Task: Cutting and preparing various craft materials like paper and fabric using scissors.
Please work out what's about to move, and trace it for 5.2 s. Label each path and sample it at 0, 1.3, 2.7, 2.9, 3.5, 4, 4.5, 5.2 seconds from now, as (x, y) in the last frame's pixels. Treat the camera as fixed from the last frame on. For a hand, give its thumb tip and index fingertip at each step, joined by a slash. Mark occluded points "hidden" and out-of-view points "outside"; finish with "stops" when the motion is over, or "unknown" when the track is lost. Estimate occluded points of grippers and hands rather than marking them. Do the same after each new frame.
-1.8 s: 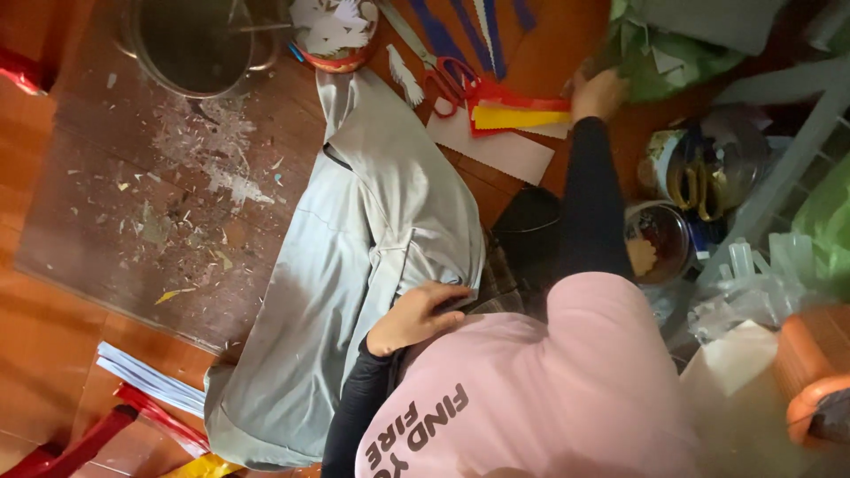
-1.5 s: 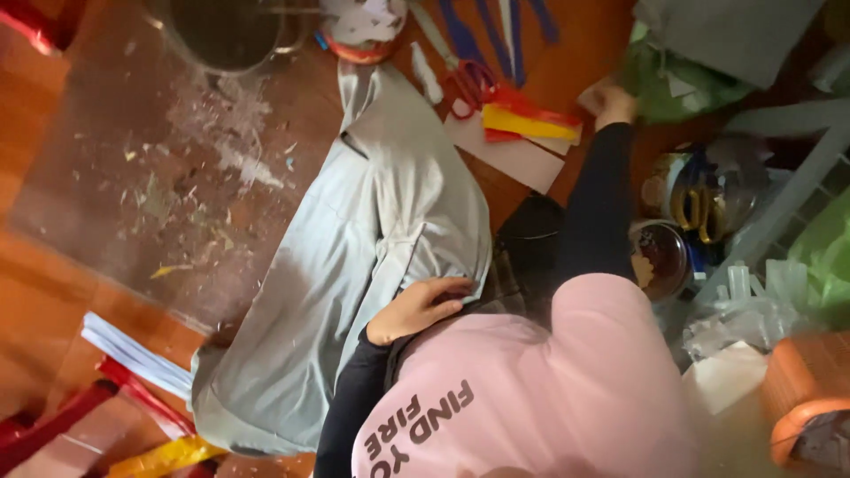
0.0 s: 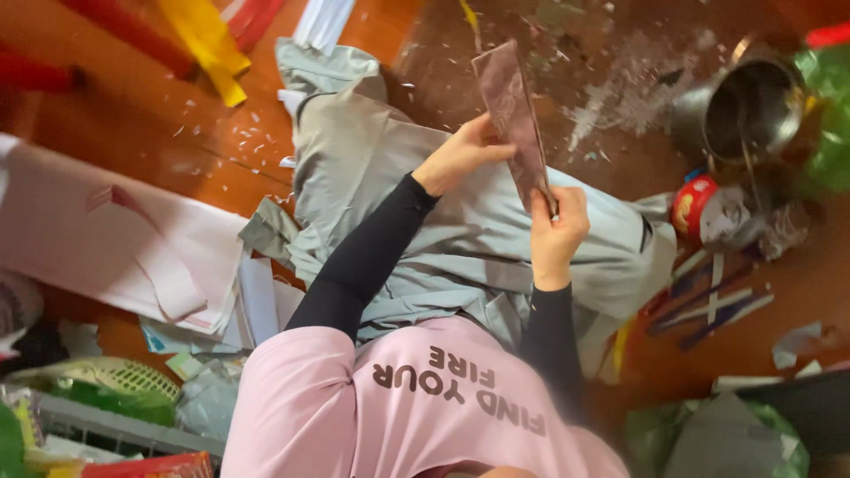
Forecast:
red-handled scissors: (681, 284) (681, 284) (681, 284) (681, 284) (677, 284) (744, 324) (502, 189) (497, 191)
folded grey-brown paper: (514, 122) (525, 114) (547, 194) (543, 204) (534, 123) (484, 81) (437, 97) (421, 117)
left hand: (512, 149)/(523, 120) (523, 135)/(549, 132) (536, 195)/(570, 186) (526, 195)/(528, 193) (527, 158)/(538, 166) (530, 133)/(534, 126) (495, 125)/(497, 113) (483, 139)/(486, 129)
right hand: (536, 191)/(545, 194) (537, 182)/(542, 170) (551, 206)/(557, 197) (580, 210)/(592, 203) (649, 294)/(687, 293) (702, 327)/(714, 323) (486, 224)/(483, 180) (468, 210)/(467, 196)

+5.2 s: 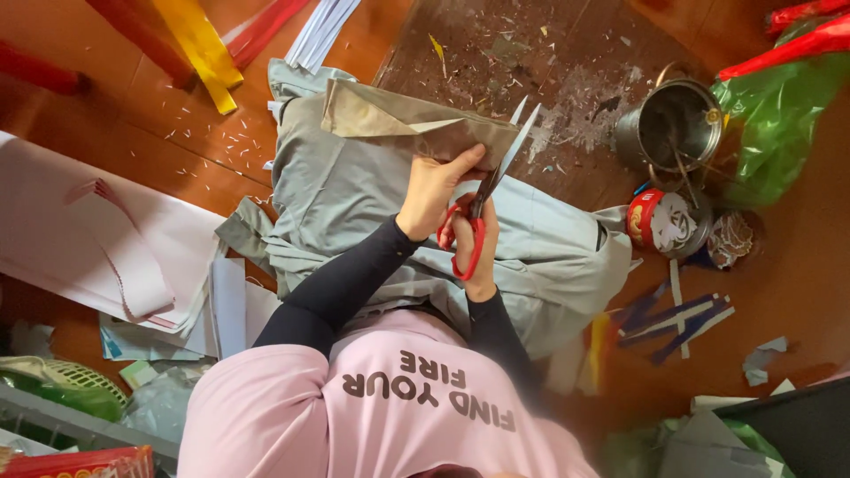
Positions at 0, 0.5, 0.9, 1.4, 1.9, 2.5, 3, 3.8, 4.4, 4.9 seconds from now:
red-handled scissors: (483, 199) (487, 196) (474, 205) (468, 204) (474, 207) (479, 203) (467, 220) (460, 216) (444, 222) (445, 219)
folded grey-brown paper: (420, 125) (429, 86) (486, 77) (497, 85) (504, 93) (513, 99) (463, 111) (443, 110) (438, 112) (447, 119)
left hand: (476, 149)/(478, 141) (481, 157)/(484, 160) (472, 143)/(472, 126) (467, 141)/(467, 100) (470, 156)/(471, 115) (470, 162)/(469, 121) (454, 121)/(467, 111) (429, 70)/(439, 72) (418, 71)/(427, 80) (453, 78)/(443, 97)
right hand: (458, 214)/(457, 202) (462, 210)/(462, 196) (457, 219)/(455, 212) (452, 220)/(452, 206) (458, 223)/(457, 207) (464, 225)/(462, 212) (460, 238)/(458, 228) (447, 235)/(445, 232) (430, 228)/(428, 223) (433, 238)/(432, 235)

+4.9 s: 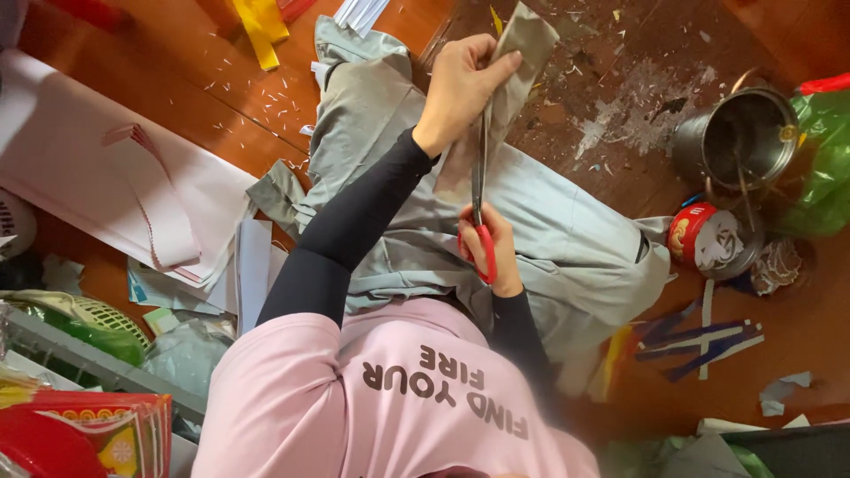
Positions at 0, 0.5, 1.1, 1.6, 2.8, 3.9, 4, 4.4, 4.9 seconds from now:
red-handled scissors: (478, 206) (482, 203) (493, 200) (501, 215) (509, 194) (507, 207) stops
folded grey-brown paper: (499, 100) (502, 105) (522, 114) (536, 123) (532, 122) (525, 150) stops
left hand: (515, 54)/(498, 74) (517, 66)/(513, 83) (512, 98)/(513, 84) (525, 154)/(528, 160) (515, 126)/(509, 123) (527, 134)/(523, 130) (531, 125)/(525, 121) (524, 124)/(528, 104) (524, 124)/(526, 95)
right hand: (462, 223)/(462, 220) (465, 222)/(465, 218) (479, 210)/(475, 204) (492, 203)/(489, 202) (493, 207)/(492, 196) (511, 204)/(496, 196) (516, 197)/(496, 190) (489, 206)/(488, 195) (487, 204)/(485, 200)

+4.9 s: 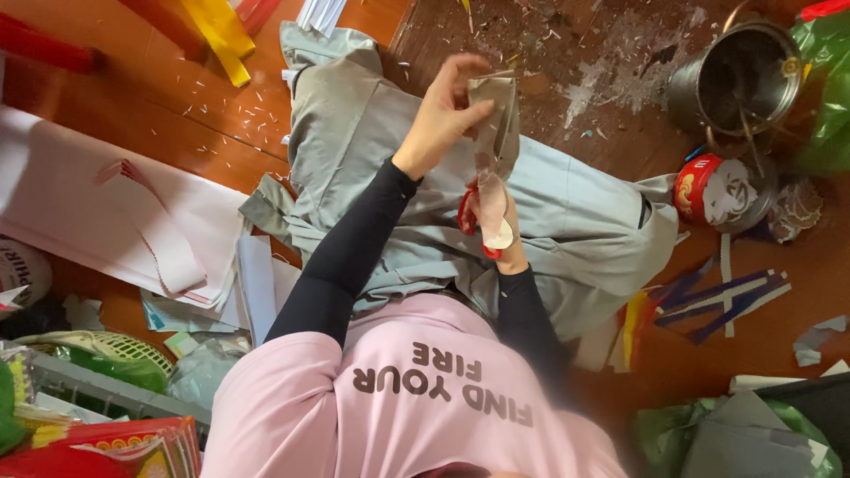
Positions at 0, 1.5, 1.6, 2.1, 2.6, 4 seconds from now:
red-handled scissors: (487, 190) (491, 195) (491, 197) (496, 174) stops
folded grey-brown paper: (494, 133) (496, 129) (498, 128) (505, 132) (504, 130) (479, 154)
left hand: (491, 106)/(490, 76) (488, 124)/(493, 108) (493, 128)/(500, 119) (501, 133)/(505, 126) (499, 105)/(500, 95) (487, 135)/(481, 141)
right hand: (471, 192)/(469, 188) (477, 187)/(475, 183) (483, 180)/(475, 184) (479, 189)/(502, 149) (469, 186)/(464, 182) (478, 196)/(477, 186)

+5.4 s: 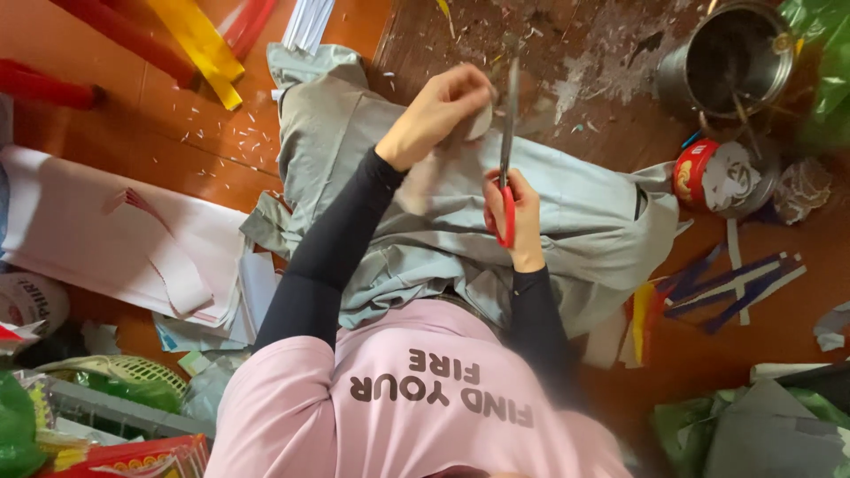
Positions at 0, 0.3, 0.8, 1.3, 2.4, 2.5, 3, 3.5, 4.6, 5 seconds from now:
red-handled scissors: (505, 166) (529, 162) (510, 165) (504, 167) (509, 167) (513, 164) (521, 160) (530, 162) (578, 181) (626, 123)
folded grey-brown paper: (462, 130) (472, 111) (431, 52) (473, 101) (496, 77) (501, 77) (534, 126) (514, 115) (473, 59) (481, 69)
left hand: (490, 108)/(494, 115) (464, 58)/(462, 44) (432, 56)/(429, 55) (485, 116)/(486, 118) (475, 40)/(477, 36) (479, 38)/(475, 44) (503, 118)/(497, 118) (510, 124)/(511, 122) (477, 40)/(478, 36) (466, 44)/(478, 45)
right hand: (486, 185)/(486, 181) (489, 183)/(506, 159) (489, 182)/(491, 172) (484, 190)/(484, 182) (494, 187)/(496, 174) (494, 183)/(498, 160) (490, 178)/(494, 161) (492, 179)/(494, 170) (549, 181)/(554, 165) (601, 139)/(623, 130)

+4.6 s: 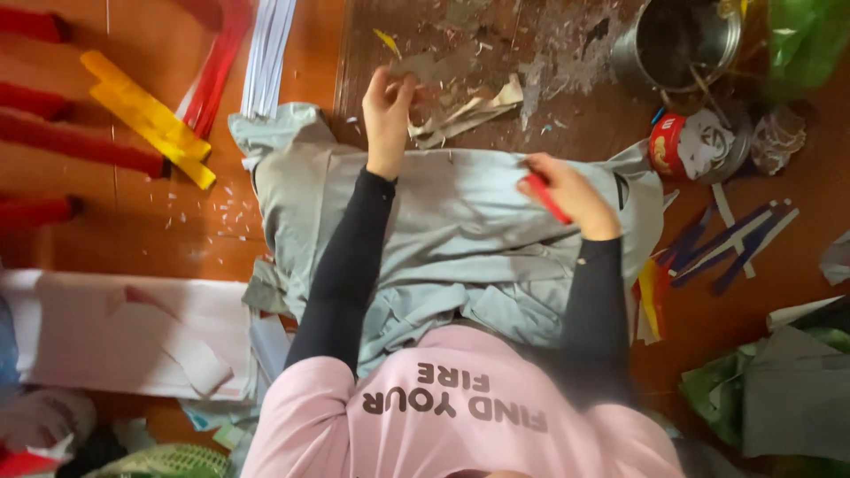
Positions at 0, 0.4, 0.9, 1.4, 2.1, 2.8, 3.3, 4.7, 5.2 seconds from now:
red-handled scissors: (538, 183) (579, 112) (605, 116) stops
folded grey-brown paper: (414, 96) (425, 102) (456, 146) (470, 126) (490, 151) (493, 154) (495, 154) stops
left hand: (412, 78)/(413, 75) (405, 84)/(415, 82) (445, 100)/(469, 101) (476, 136)/(486, 101) (497, 170)/(501, 135) (501, 177)/(510, 141) (505, 178)/(512, 143) (491, 151)/(506, 145) (491, 149)/(508, 148)
right hand: (518, 186)/(520, 170) (564, 131)/(582, 117) (454, 183)/(462, 139) (465, 177)/(467, 145) (500, 157)/(509, 146) (511, 153)/(512, 155) (512, 155)/(515, 151) (513, 153)/(515, 158) (512, 154)/(514, 159)

